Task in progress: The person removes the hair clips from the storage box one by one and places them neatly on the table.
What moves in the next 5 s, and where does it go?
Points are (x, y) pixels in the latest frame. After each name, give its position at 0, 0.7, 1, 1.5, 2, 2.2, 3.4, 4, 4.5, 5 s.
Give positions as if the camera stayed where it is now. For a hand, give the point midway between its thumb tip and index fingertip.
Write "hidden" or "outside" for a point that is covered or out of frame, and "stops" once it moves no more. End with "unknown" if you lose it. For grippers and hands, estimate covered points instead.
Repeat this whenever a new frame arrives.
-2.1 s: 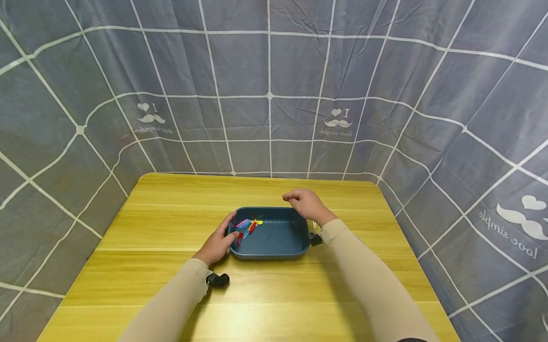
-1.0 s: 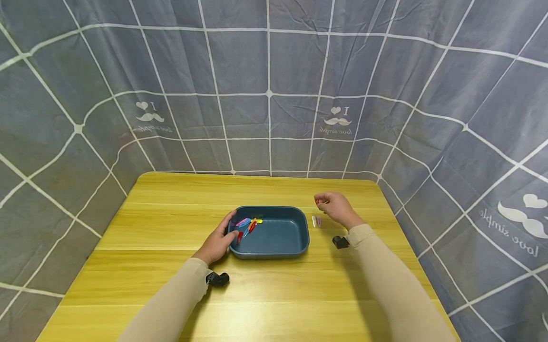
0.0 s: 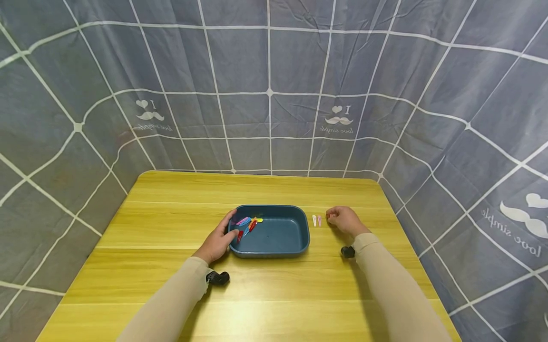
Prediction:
right hand: (325, 217) (323, 219) (323, 219) (322, 219) (322, 219) (323, 219) (324, 211) (289, 203) (273, 210) (266, 212)

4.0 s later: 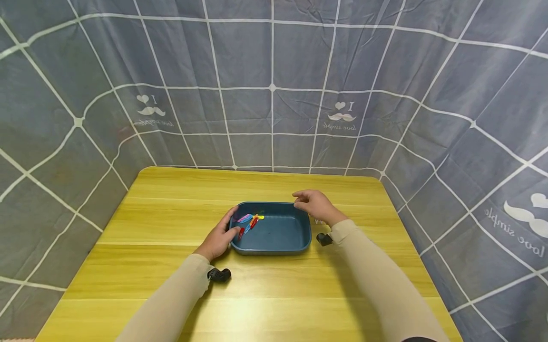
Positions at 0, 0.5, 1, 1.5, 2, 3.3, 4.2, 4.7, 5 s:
right hand: (291, 200) (275, 208) (268, 210) (262, 214) (257, 219) (244, 228) (246, 227) (252, 222) (253, 218)

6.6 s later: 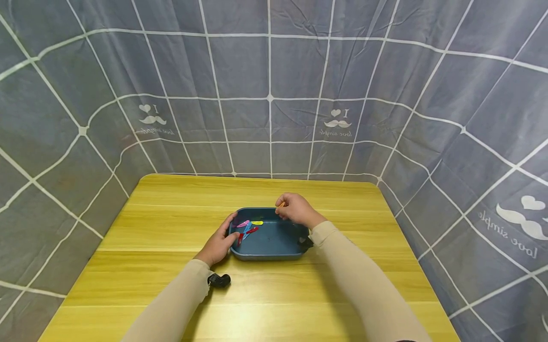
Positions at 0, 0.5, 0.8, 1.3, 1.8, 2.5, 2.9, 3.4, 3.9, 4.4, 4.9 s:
orange hair clip: (282, 204) (281, 208) (281, 208) (288, 207) (296, 204) (305, 201) (318, 200) (331, 209) (337, 217) (333, 221) (331, 222)
right hand: (273, 210) (276, 209) (279, 208) (285, 205) (292, 204) (303, 200) (314, 199) (325, 201) (334, 215) (330, 222) (328, 223)

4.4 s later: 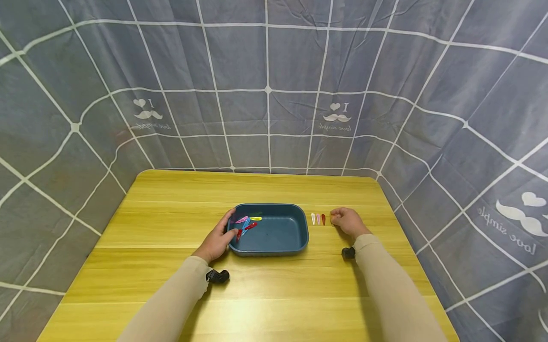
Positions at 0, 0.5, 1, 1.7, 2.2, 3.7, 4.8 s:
right hand: (329, 218) (327, 219) (326, 219) (327, 219) (327, 218) (322, 204) (255, 222)

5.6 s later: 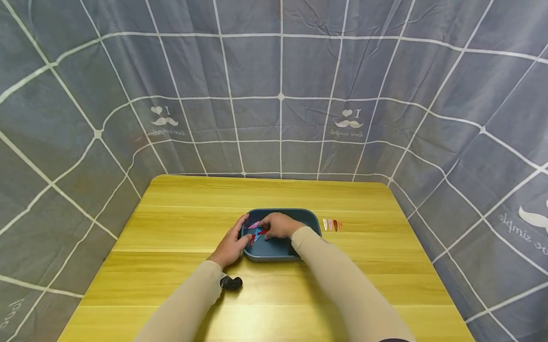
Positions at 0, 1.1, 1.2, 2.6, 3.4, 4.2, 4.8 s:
red hair clip: (264, 232) (259, 231) (259, 230) (263, 226) (267, 217) (294, 196) (317, 195)
right hand: (258, 233) (256, 234) (256, 233) (261, 229) (263, 219) (291, 197) (314, 196)

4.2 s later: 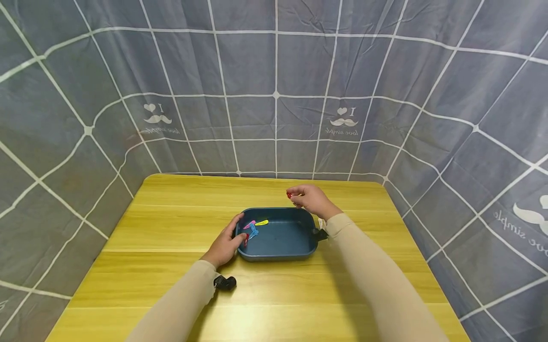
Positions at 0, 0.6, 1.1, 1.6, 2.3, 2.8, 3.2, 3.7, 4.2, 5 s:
red hair clip: (289, 195) (313, 194) (331, 199) (341, 207) (343, 217) (342, 222) stops
right hand: (286, 196) (310, 195) (328, 198) (339, 206) (340, 217) stops

